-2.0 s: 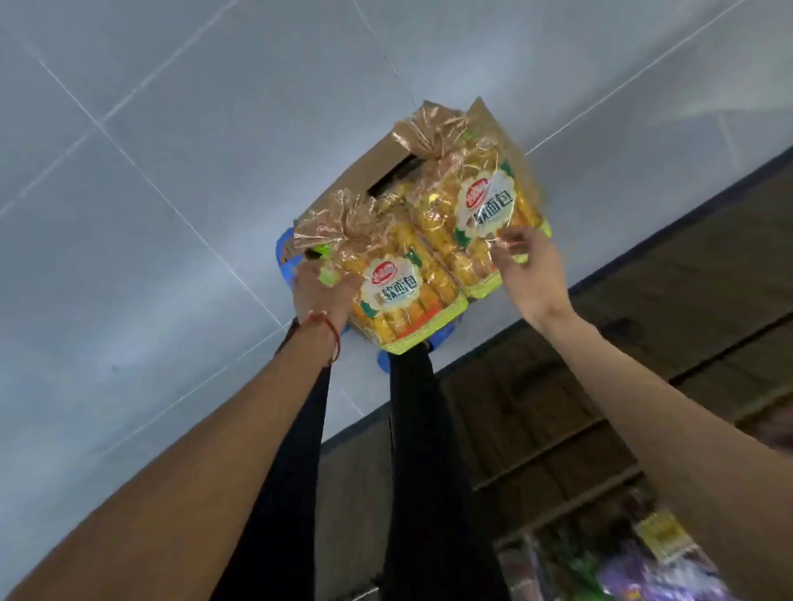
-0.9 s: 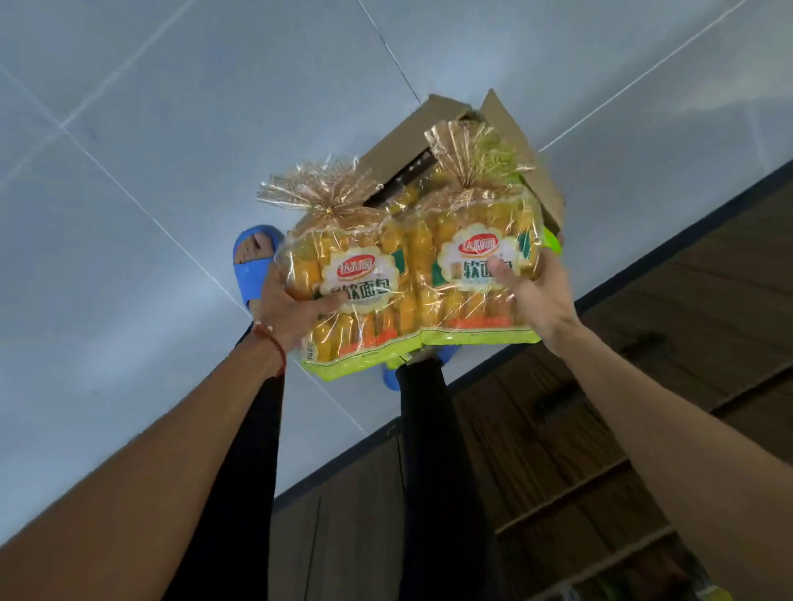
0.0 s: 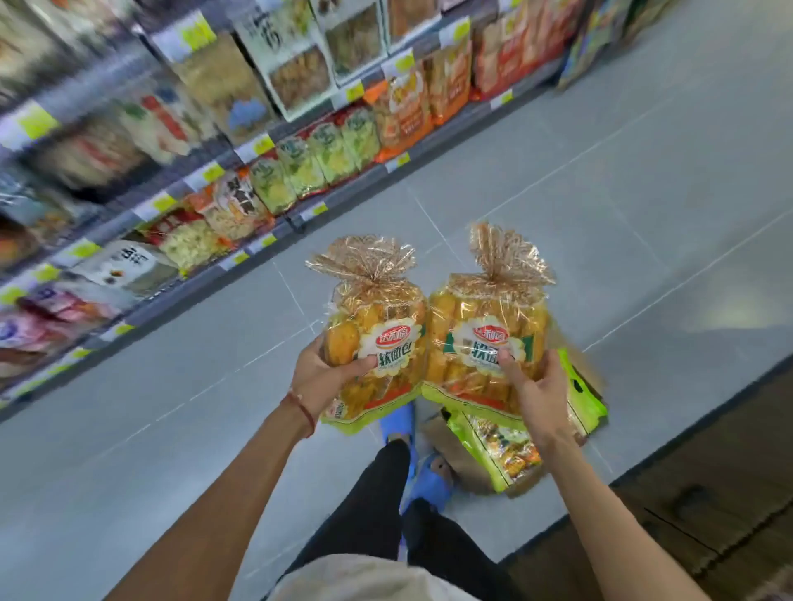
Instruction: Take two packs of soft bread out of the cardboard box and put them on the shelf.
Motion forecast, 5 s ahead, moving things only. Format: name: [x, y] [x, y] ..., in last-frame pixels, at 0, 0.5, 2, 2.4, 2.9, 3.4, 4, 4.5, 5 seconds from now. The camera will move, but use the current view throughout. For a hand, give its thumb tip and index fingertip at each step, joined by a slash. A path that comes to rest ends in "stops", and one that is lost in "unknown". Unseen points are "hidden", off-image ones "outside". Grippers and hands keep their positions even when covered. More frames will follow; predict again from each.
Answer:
gold-tied bag of soft bread: [375, 347] [310, 325] outside outside outside outside outside outside outside
gold-tied bag of soft bread: [486, 343] [490, 284] outside outside outside outside outside outside outside
left hand: [376, 366]/[360, 339] [313, 355]/[274, 316] outside outside outside outside outside outside outside
right hand: [498, 348]/[516, 337] [517, 288]/[539, 263] outside outside outside outside outside outside outside

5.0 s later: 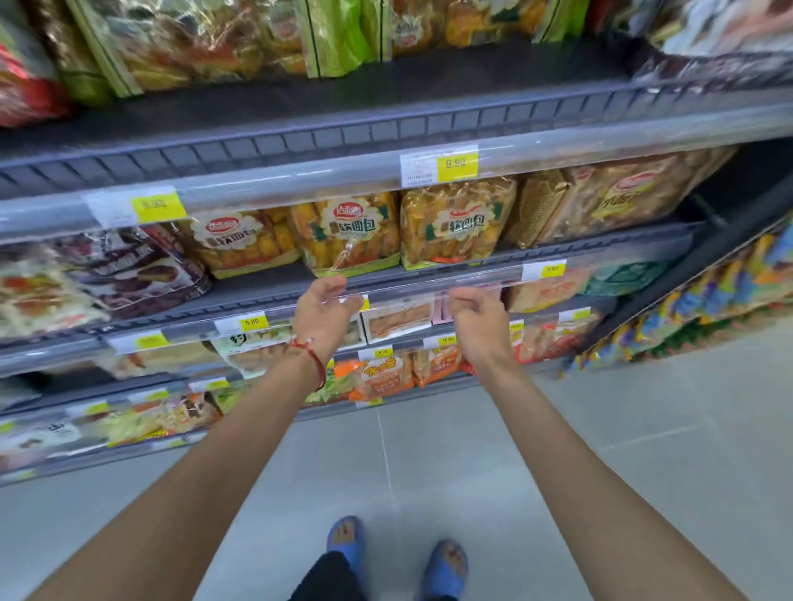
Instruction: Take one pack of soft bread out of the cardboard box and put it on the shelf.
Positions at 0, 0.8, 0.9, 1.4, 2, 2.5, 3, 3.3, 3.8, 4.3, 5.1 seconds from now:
left hand: [360, 297]/[347, 282] [313, 499]/[329, 487] [310, 555]/[329, 543] outside outside outside outside outside outside outside outside/[171, 537]
right hand: [453, 306]/[447, 296] [336, 564]/[343, 550] outside outside outside outside outside outside outside outside outside

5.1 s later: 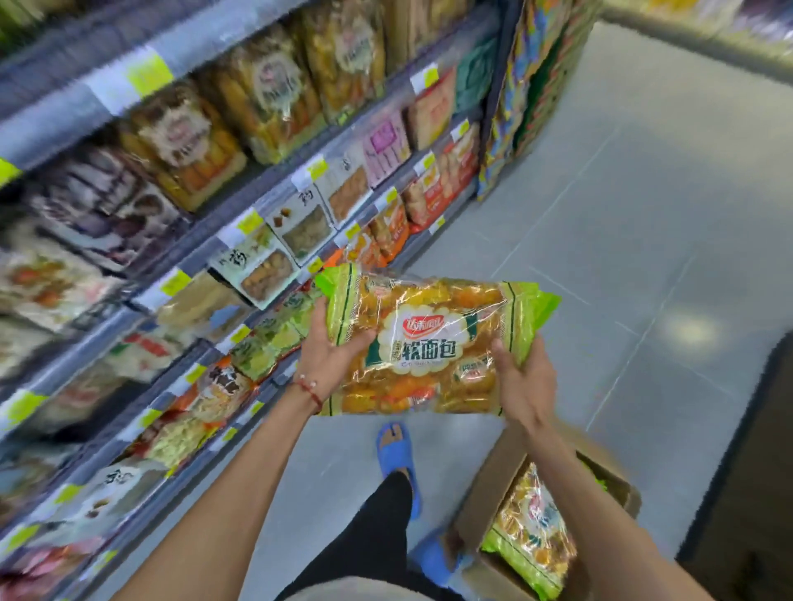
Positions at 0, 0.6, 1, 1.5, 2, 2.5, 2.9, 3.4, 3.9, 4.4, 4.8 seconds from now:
green-edged flat soft bread pack: [425, 341] [274, 100] outside outside outside outside outside outside outside hidden hidden
left hand: [377, 327]/[322, 289] [194, 94]/[118, 86] outside outside outside outside outside outside [419, 60]/[428, 49] [503, 226]/[512, 224] [572, 377]/[583, 381]
right hand: [500, 339]/[511, 339] [344, 48]/[386, 53] outside outside outside outside outside outside [456, 61]/[451, 43] [533, 256]/[536, 240] [601, 438]/[605, 426]

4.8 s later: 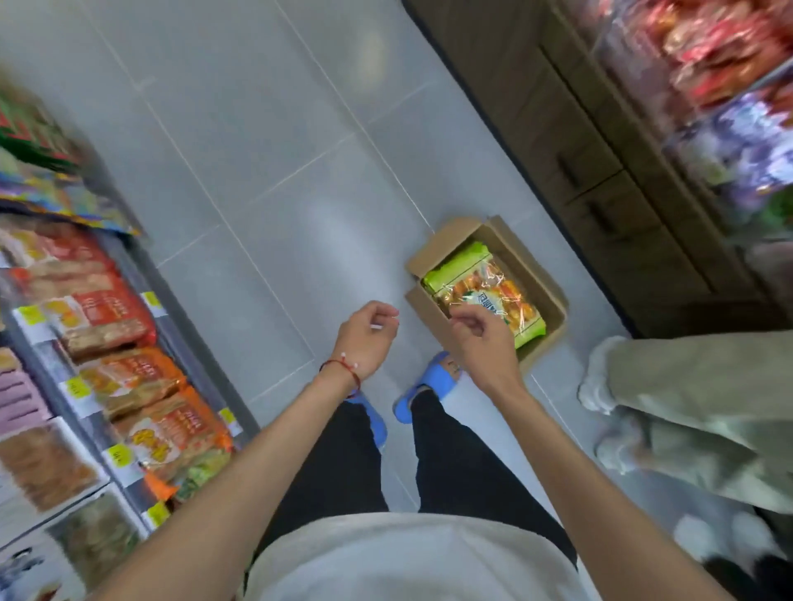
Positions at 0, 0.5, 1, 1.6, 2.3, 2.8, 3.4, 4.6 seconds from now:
green-edged flat soft bread pack: [486, 301] [486, 301] [486, 301] [485, 305] [481, 305] [467, 315] [417, 373] outside
left hand: [392, 325]/[399, 317] [454, 309]/[461, 307] [503, 320]/[505, 323] [505, 332]/[502, 341] [483, 340]/[475, 349] [444, 347]/[444, 356] [376, 433]/[365, 433] outside
right hand: [459, 324]/[450, 313] [512, 323]/[505, 320] [528, 292]/[517, 290] [483, 278]/[479, 252] [490, 278]/[502, 259] [494, 284]/[510, 278] [454, 320]/[472, 309] outside

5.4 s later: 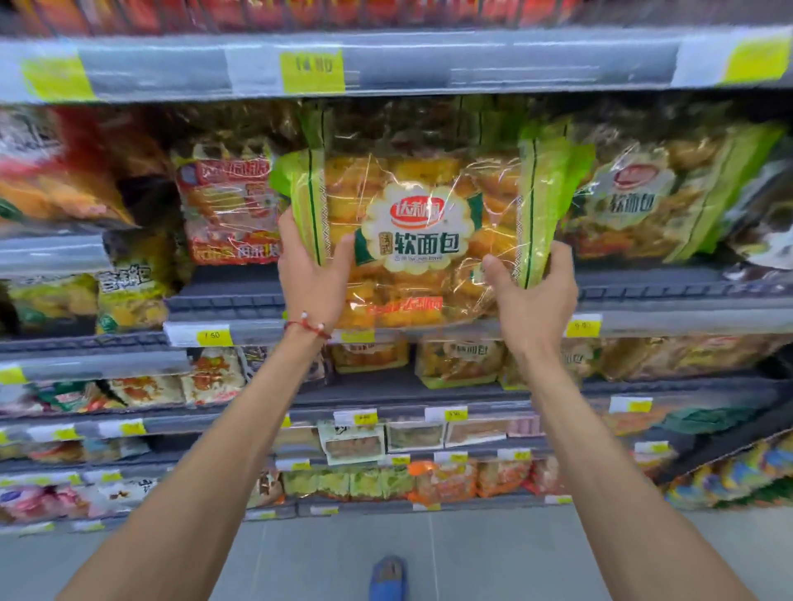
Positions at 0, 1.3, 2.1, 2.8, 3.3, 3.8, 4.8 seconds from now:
green-edged flat soft bread pack: [421, 233] [411, 193] [384, 205] stops
left hand: [348, 232]/[300, 204] [386, 197]/[313, 165] [375, 228]/[333, 199] [412, 542]/[399, 521] outside outside outside
right hand: [490, 252]/[526, 248] [436, 215]/[505, 189] [443, 246]/[442, 229] [432, 508]/[419, 509] outside outside outside

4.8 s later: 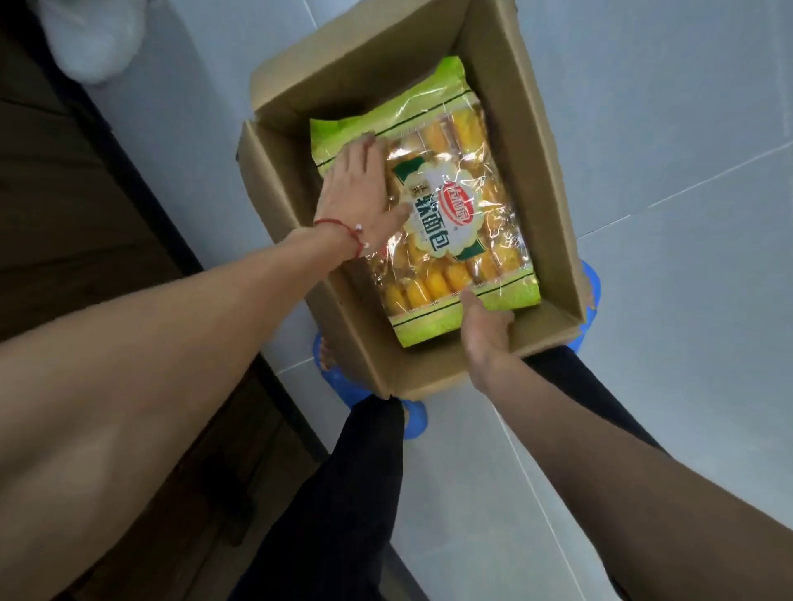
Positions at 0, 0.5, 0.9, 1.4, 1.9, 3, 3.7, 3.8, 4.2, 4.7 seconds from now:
green-edged flat soft bread pack: [436, 211] [434, 208] [446, 225] [596, 249] hidden hidden hidden hidden hidden hidden
left hand: [411, 203]/[383, 138] [433, 195]/[393, 106] [430, 192]/[380, 153] [547, 102]/[426, 70] unknown
right hand: [466, 287]/[502, 312] [465, 268]/[503, 304] [485, 280]/[523, 305] [671, 345]/[702, 344] unknown

